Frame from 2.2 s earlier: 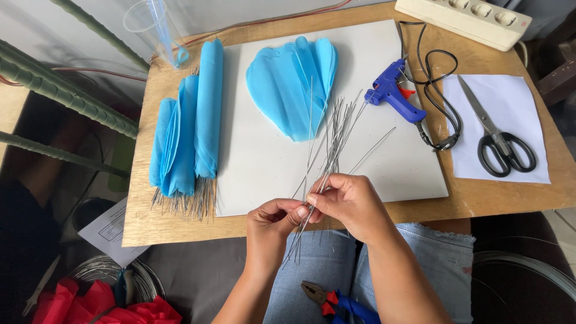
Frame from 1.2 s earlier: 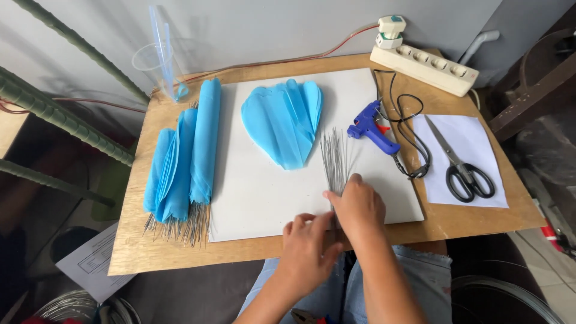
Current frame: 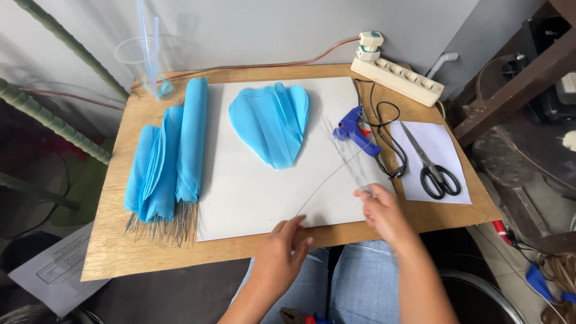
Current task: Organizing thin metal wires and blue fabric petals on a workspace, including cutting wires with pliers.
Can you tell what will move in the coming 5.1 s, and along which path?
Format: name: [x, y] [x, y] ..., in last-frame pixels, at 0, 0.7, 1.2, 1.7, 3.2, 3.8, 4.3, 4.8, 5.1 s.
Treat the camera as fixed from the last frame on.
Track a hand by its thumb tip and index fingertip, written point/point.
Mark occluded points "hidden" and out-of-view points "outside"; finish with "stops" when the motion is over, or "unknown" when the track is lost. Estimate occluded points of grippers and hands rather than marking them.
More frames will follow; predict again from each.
bundle of thin metal wires: [355, 169] [365, 105] [348, 143] [342, 143] [402, 153] [340, 130] [294, 155] [364, 183] [367, 185]
stack of blue fabric petals: [270, 123] [270, 123] [270, 123] [270, 123] [270, 123] [286, 129] [284, 173] [290, 165] [295, 163]
left hand: [309, 239]/[303, 214] [328, 187]/[327, 174] [307, 170]/[289, 125] [353, 122]/[355, 145] [283, 103]/[276, 67] [284, 115]/[268, 94] [280, 150]/[261, 141] [276, 202]/[286, 178] [287, 191]/[292, 174]
right hand: [363, 194]/[355, 196] [352, 123]/[341, 150] [303, 152]/[319, 175] [301, 185]/[313, 202] [371, 185]/[358, 186] [343, 155]/[333, 163] [309, 166]/[309, 165] [319, 178]/[316, 181] [324, 179]/[319, 183]

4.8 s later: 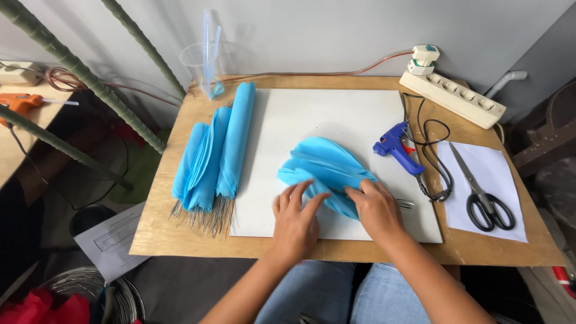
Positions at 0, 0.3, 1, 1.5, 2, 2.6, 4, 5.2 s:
bundle of thin metal wires: [402, 204] [405, 206] [403, 212] [402, 189] [374, 240] hidden [173, 222] [172, 217]
stack of blue fabric petals: [326, 176] [332, 175] [327, 166] [336, 159] [324, 176] [179, 134] [181, 149] [191, 161]
stack of wide blue fabric petals: [210, 159] [210, 159] [210, 159] [210, 159] [210, 159] [210, 159] [207, 148] [321, 165]
bundle of thin metal wires: [200, 219] [200, 219] [200, 219] [200, 219] [200, 219] [200, 219] [201, 213] [255, 169]
short blue fabric roll with wires: [188, 162] [188, 162] [188, 162] [188, 162] [188, 162] [188, 162] [188, 162] [219, 137]
left hand: [308, 211]/[321, 189] [320, 201]/[326, 184] [327, 196]/[328, 185] [330, 168]/[326, 163] [324, 187]/[321, 181] [191, 163]/[180, 155] [186, 158]/[174, 155] [260, 176]/[247, 140]
right hand: [354, 193]/[350, 196] [359, 194]/[353, 198] [344, 200]/[349, 191] [342, 188]/[347, 172] [338, 189]/[336, 192] [281, 198]/[279, 198] [198, 154]/[225, 138] [352, 159]/[352, 128]

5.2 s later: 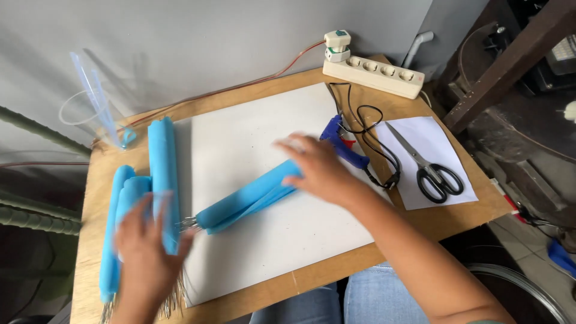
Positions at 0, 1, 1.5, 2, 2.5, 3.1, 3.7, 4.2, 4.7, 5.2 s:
stack of wide blue fabric petals: [261, 193] [288, 184] [273, 190] [268, 192] [272, 180] [285, 163] [283, 170] stops
bundle of thin metal wires: [187, 223] [299, 132] [256, 161] [245, 179] [261, 189] [287, 171] [280, 172] [274, 179] [282, 177] [270, 181]
short blue fabric roll with wires: [134, 198] [135, 227] stops
blue hot glue gun: [338, 140] [362, 119] stops
left hand: [195, 231]/[164, 197] [268, 210]/[255, 187] [257, 210]/[239, 190] [234, 202]/[214, 177] [245, 189]/[220, 157] [254, 179]/[249, 166] [253, 165]/[254, 161] [241, 202]/[231, 190] [275, 151]/[269, 152] [258, 151]/[255, 146]
right hand: [293, 175]/[281, 143] [300, 207]/[293, 210] [287, 220]/[290, 219] [288, 210]/[315, 172] [296, 165]/[291, 130] [280, 174]/[291, 172] [284, 162]/[285, 164] [289, 163]/[289, 161] [290, 168]/[292, 163] [290, 161]/[293, 158]

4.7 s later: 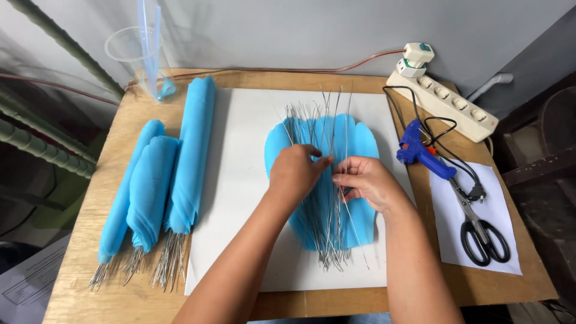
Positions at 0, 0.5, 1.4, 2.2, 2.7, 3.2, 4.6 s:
bundle of thin metal wires: [322, 187] [310, 188] stops
left hand: [326, 158]/[316, 156] [306, 152]/[303, 144] [304, 152]/[300, 145] [314, 140]/[317, 141] [313, 139]/[316, 139] [305, 143]/[302, 139] [311, 146]/[311, 141]
right hand: [333, 179]/[334, 174] [338, 173]/[340, 170] [340, 168]/[342, 164] [341, 163]/[339, 166] [347, 156]/[343, 156] [357, 150]/[353, 149] [371, 142]/[373, 131]

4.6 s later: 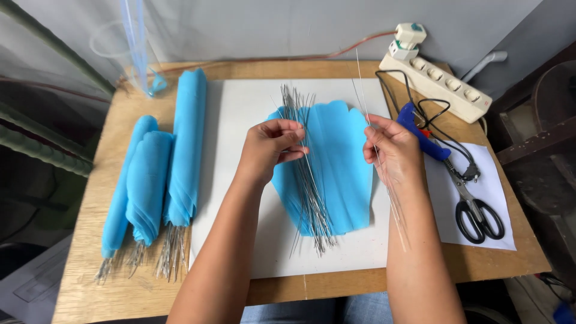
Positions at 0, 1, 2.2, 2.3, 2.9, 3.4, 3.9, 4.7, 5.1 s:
single thin metal wire: [306, 157] [280, 232] [282, 250] [280, 249] [278, 243] [286, 256] [288, 259] [310, 268] [311, 269]
left hand: [304, 135]/[304, 129] [299, 292]/[298, 282] [296, 287]/[297, 281] [294, 285]/[295, 278] [297, 288]/[298, 284] [307, 292]/[306, 293] [281, 269]/[282, 264] [304, 280]/[307, 273] [320, 280]/[319, 278]
right hand: [365, 128]/[367, 117] [319, 312]/[301, 301] outside outside outside outside/[305, 312] [318, 323]/[305, 312] outside/[322, 308] outside/[332, 301]

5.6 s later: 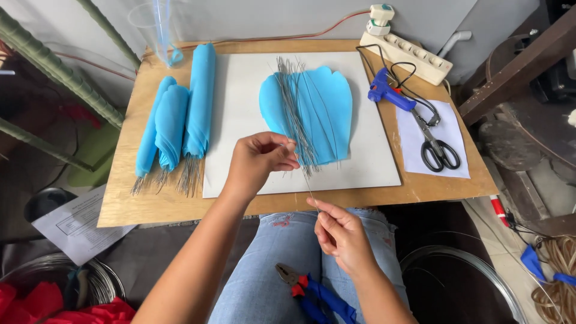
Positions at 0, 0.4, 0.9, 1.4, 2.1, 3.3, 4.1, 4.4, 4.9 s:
single thin metal wire: [300, 165] [305, 166] [308, 166] [309, 164] [311, 164] [319, 169] [317, 170] [317, 171] [307, 177]
left hand: [294, 149]/[295, 149] [299, 148]/[300, 150] [306, 150]/[306, 152] [307, 143]/[308, 144] [300, 132]/[303, 135] [315, 153]/[314, 155] [316, 157]/[315, 158] [314, 158]/[314, 159] [297, 157]/[297, 158]
right hand: [320, 215]/[310, 198] [321, 198]/[315, 185] [320, 202]/[315, 183] [323, 201]/[316, 180] [328, 200]/[321, 183] [330, 196]/[323, 189] [327, 200]/[321, 186] [328, 200]/[324, 186] [325, 206]/[318, 197]

